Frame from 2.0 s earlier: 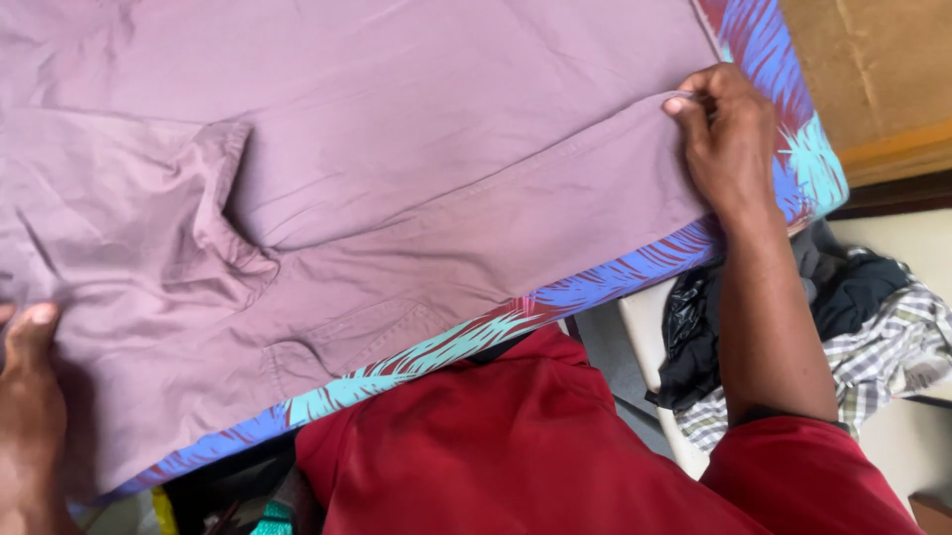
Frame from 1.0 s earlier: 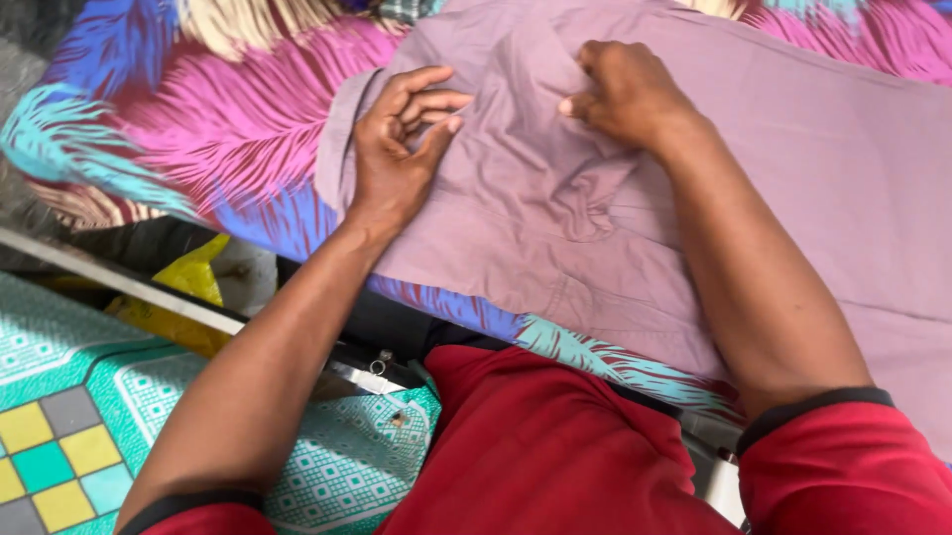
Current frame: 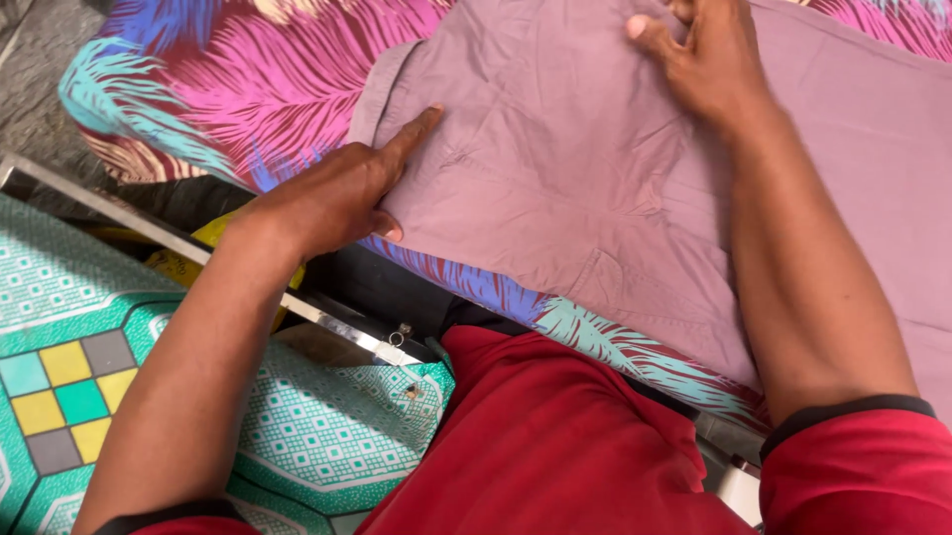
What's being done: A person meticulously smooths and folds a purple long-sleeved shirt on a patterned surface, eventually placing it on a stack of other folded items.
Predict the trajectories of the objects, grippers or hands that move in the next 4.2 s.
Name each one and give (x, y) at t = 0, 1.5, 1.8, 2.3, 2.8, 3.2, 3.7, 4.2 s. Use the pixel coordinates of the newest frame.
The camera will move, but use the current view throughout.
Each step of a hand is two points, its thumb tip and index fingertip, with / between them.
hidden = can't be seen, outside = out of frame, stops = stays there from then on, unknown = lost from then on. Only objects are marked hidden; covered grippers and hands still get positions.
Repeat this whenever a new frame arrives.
purple shirt: (654, 171) (705, 186) (682, 186) (678, 185) (722, 191) (720, 193) (733, 186) (721, 187)
left hand: (388, 238)/(436, 108) (733, 287)/(728, 225) (725, 317)/(757, 289) (807, 341)/(791, 302) (814, 407)/(896, 339) (827, 384)/(893, 329) (865, 405)/(884, 341) (864, 422)/(927, 387)
right hand: (636, 22)/(687, 28) outside outside outside outside outside outside outside

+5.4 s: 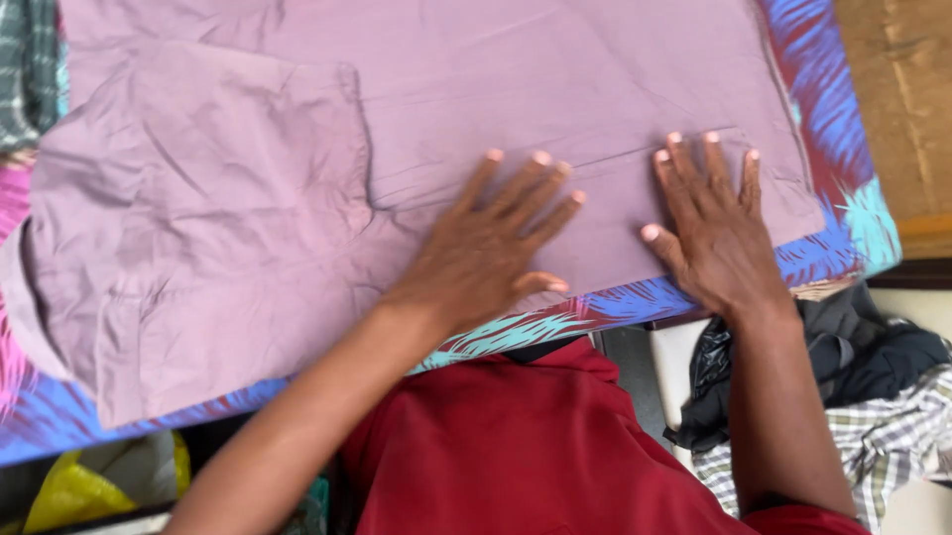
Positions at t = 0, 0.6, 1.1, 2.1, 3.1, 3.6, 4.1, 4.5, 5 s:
purple shirt: (431, 134) (431, 134) (431, 134) (431, 134) (431, 134) (404, 143) (392, 156) (415, 151) (451, 145)
left hand: (567, 287)/(581, 197) (280, 359)/(249, 262) (275, 370)/(243, 275) (443, 322)/(450, 242) outside (119, 394)/(74, 296) (40, 436)/(79, 340) (180, 331)/(121, 273) (259, 324)/(204, 241)
right hand: (643, 231)/(660, 154) (616, 248)/(622, 177) (632, 250)/(632, 181) (652, 228)/(653, 162) (209, 236)/(130, 223) (129, 278)/(86, 249) (110, 264)/(141, 232) (133, 164)/(98, 113) (277, 131)/(269, 74)

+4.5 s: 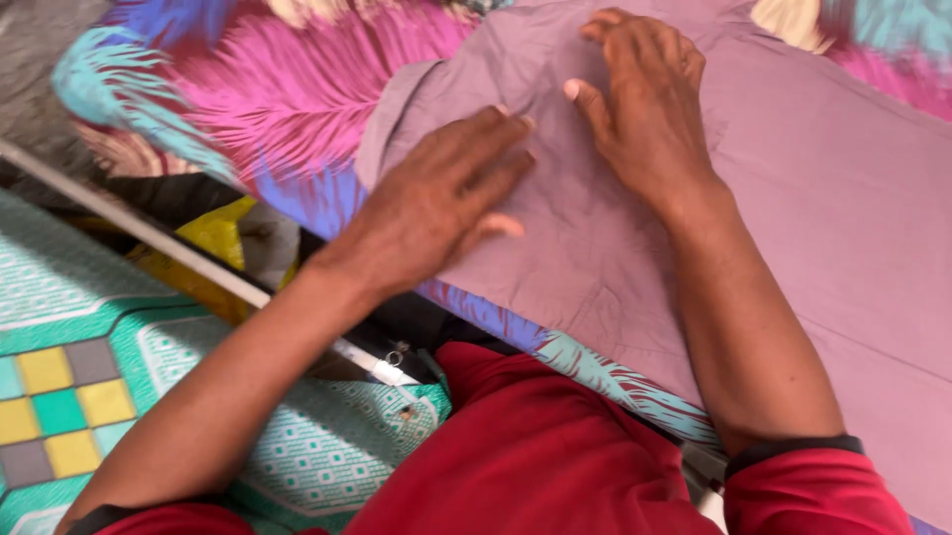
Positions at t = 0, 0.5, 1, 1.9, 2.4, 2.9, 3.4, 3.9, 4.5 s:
purple shirt: (684, 208) (698, 222) (698, 226) (691, 237) (674, 232) (662, 234) (673, 227) stops
left hand: (525, 233)/(526, 162) (534, 260)/(550, 172) (512, 208)/(440, 69) (451, 260)/(456, 250) (560, 287)/(590, 201) (556, 312)/(592, 196) (589, 286)/(600, 178) (568, 330)/(583, 176) (636, 354)/(696, 287)
right hand: (570, 85)/(586, 36) (638, 126)/(672, 82) (571, 186)/(589, 186) (681, 256)/(630, 228) (668, 228)/(637, 211) (671, 254)/(641, 254) (633, 279)/(619, 216) (587, 325)/(613, 197) (681, 410)/(704, 309)

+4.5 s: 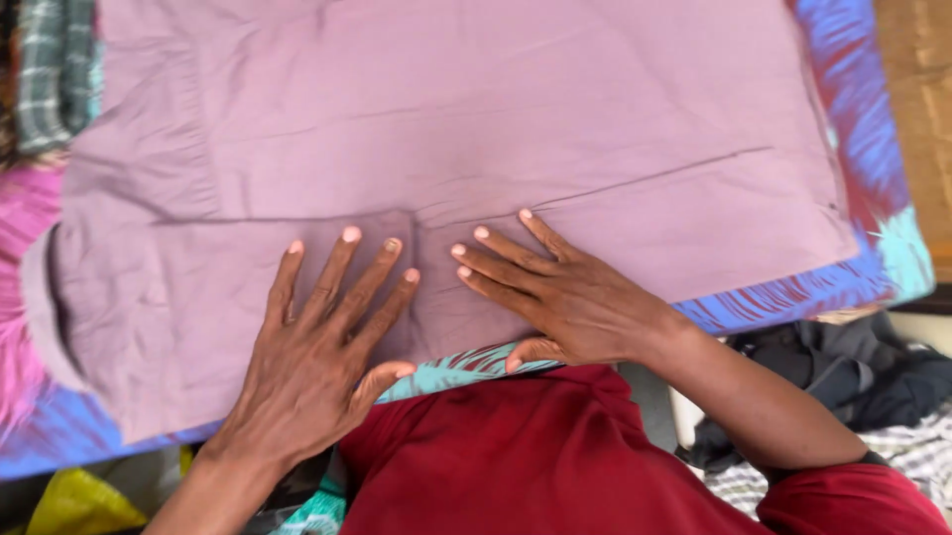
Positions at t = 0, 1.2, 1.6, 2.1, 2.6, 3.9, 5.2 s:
left hand: (414, 369)/(415, 275) (480, 311)/(467, 209) (309, 341)/(263, 259) (261, 356)/(209, 281) (102, 402)/outside (264, 399)/(334, 335) (455, 364)/(478, 287)
right hand: (502, 374)/(460, 273) (718, 224)/(754, 147) (507, 327)/(486, 244) (524, 362)/(489, 263) (578, 344)/(547, 264) (713, 297)/(629, 260) (615, 338)/(600, 252)

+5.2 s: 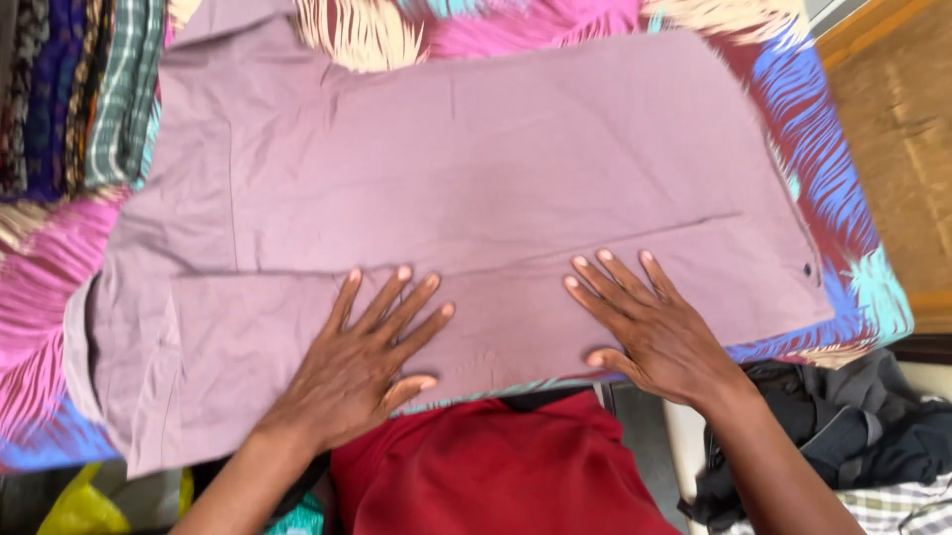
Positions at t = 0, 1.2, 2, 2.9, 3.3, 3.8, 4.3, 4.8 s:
purple shirt: (454, 238) (454, 238) (460, 231) (484, 265) (469, 266) (455, 266) (441, 275) (447, 278)
left hand: (431, 382)/(451, 308) (314, 120)/(305, 69) outside/(162, 13) (88, 249)/(136, 270) (117, 205)/(126, 131) (129, 175)/(157, 173) (231, 311)/(209, 267) (174, 279)/(184, 286)
right hand: (584, 364)/(568, 282) (631, 86)/(626, 35) (625, 52)/(637, 44) (693, 182)/(659, 163) (522, 212)/(493, 159) (289, 213)/(250, 140) (307, 280)/(236, 172) (304, 272)/(296, 263)

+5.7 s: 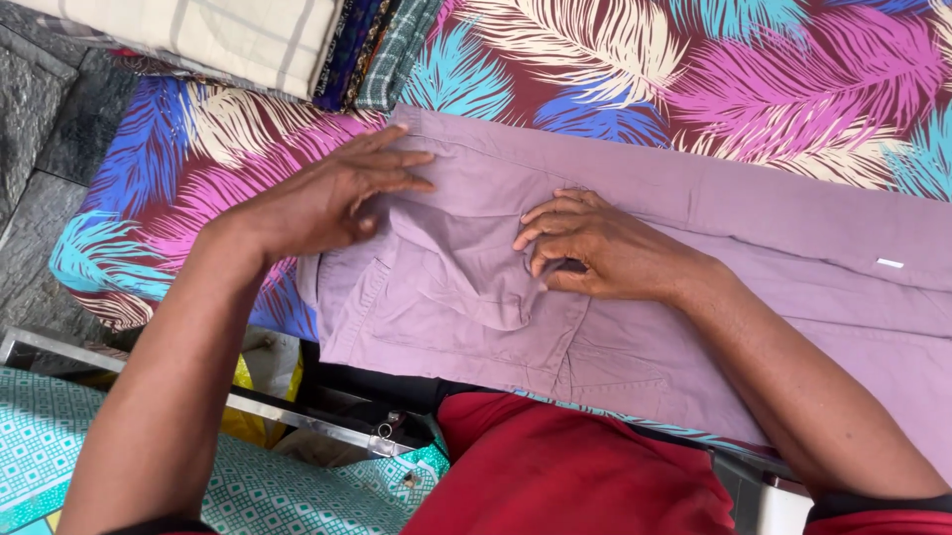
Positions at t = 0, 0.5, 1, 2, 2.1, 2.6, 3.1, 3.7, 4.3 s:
purple shirt: (640, 305) (637, 299) (641, 294) (651, 291) (643, 285) (639, 294) (640, 298) (632, 296) (632, 296)
left hand: (368, 218)/(434, 191) (406, 191)/(408, 202) (437, 165)/(403, 64) (502, 178)/(533, 141) (521, 175)/(530, 143) (486, 214)/(516, 185) (525, 215)/(544, 165) (530, 236)/(537, 153) (541, 244)/(546, 161)
right hand: (536, 284)/(541, 281) (554, 194)/(534, 201) (549, 215)/(554, 151) (744, 248)/(752, 192) (812, 249)/(796, 202) (951, 289)/(923, 248) outside/(931, 262) outside (949, 268)/outside

